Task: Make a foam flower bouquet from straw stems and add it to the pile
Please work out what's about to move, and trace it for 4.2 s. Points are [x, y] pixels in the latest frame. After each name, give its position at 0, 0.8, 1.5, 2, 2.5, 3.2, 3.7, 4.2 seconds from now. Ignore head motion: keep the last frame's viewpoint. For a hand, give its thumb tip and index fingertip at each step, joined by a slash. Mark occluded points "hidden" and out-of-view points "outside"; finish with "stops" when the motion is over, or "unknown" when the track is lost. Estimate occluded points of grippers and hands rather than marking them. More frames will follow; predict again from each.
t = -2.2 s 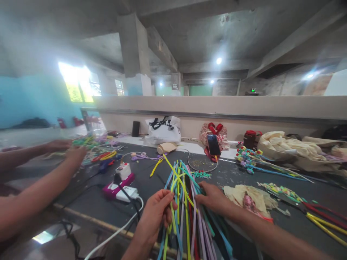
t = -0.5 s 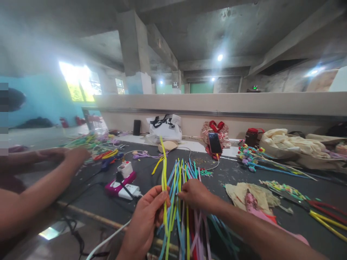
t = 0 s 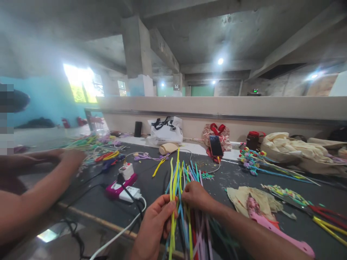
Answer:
bunch of yellow fuzzy stems: [173, 194] [183, 199] [202, 196] [207, 196] [196, 192] [196, 195] [235, 186] [247, 191]
pile of multicolored fuzzy stems: [191, 215] [191, 215] [191, 215] [191, 215] [191, 215] [191, 215] [189, 205] [185, 195]
left hand: [175, 200]/[177, 202] [184, 200]/[184, 210] [207, 202]/[205, 208] [200, 202]/[203, 205] [175, 197]/[170, 189] [177, 207]/[179, 201] [193, 213]/[197, 204] [212, 214]/[214, 220]
right hand: [186, 197]/[184, 202] [193, 204]/[195, 206] [206, 215]/[209, 214] [209, 212]/[212, 216] [200, 211]/[198, 215] [200, 209]/[199, 211] [231, 198]/[227, 196] [245, 202]/[242, 203]

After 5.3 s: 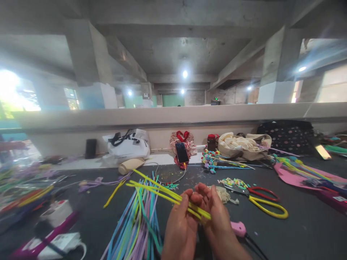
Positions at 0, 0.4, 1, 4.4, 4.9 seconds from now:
bunch of yellow fuzzy stems: [172, 196] [160, 195] [164, 192] [200, 206] [189, 194]
left hand: [189, 197]/[191, 194] [180, 198]/[179, 191] [178, 193]/[180, 189] [188, 199]/[191, 212] [195, 197]/[196, 205]
right hand: [210, 184]/[201, 187] [206, 192]/[199, 196] [193, 217]/[199, 231] [209, 173]/[207, 176] [196, 180]/[195, 184]

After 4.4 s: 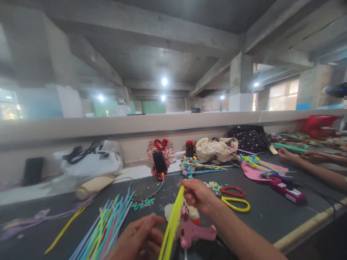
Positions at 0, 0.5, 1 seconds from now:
bunch of yellow fuzzy stems: [173, 220] [163, 209] hidden
left hand: [159, 216]/[163, 229] [167, 211]/[170, 220] unknown
right hand: [183, 182]/[181, 186] [171, 192]/[170, 196] [178, 189]/[174, 190]

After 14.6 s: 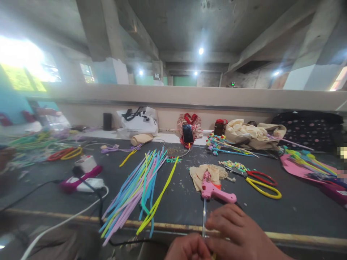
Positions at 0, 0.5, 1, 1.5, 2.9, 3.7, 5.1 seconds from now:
single yellow fuzzy stem: [213, 256] [215, 255] [208, 217] [195, 204] [204, 222] [206, 219] [200, 219]
right hand: [216, 247]/[213, 243] [220, 241]/[212, 238] [206, 208]/[205, 219] [193, 209]/[201, 222] [209, 220]/[211, 230] [204, 224]/[207, 232] [207, 221]/[203, 224]

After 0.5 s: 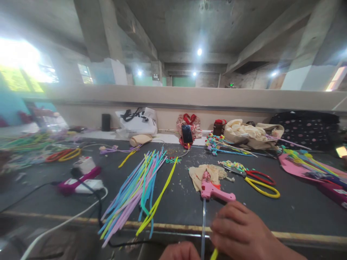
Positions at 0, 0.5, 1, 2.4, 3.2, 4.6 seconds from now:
single yellow fuzzy stem: [214, 254] [206, 217] [194, 204] [202, 222] [205, 220] [199, 219]
right hand: [218, 240]/[211, 238] [205, 208]/[204, 220] [192, 209]/[200, 222] [208, 220]/[209, 230] [203, 224]/[206, 232] [206, 221]/[202, 224]

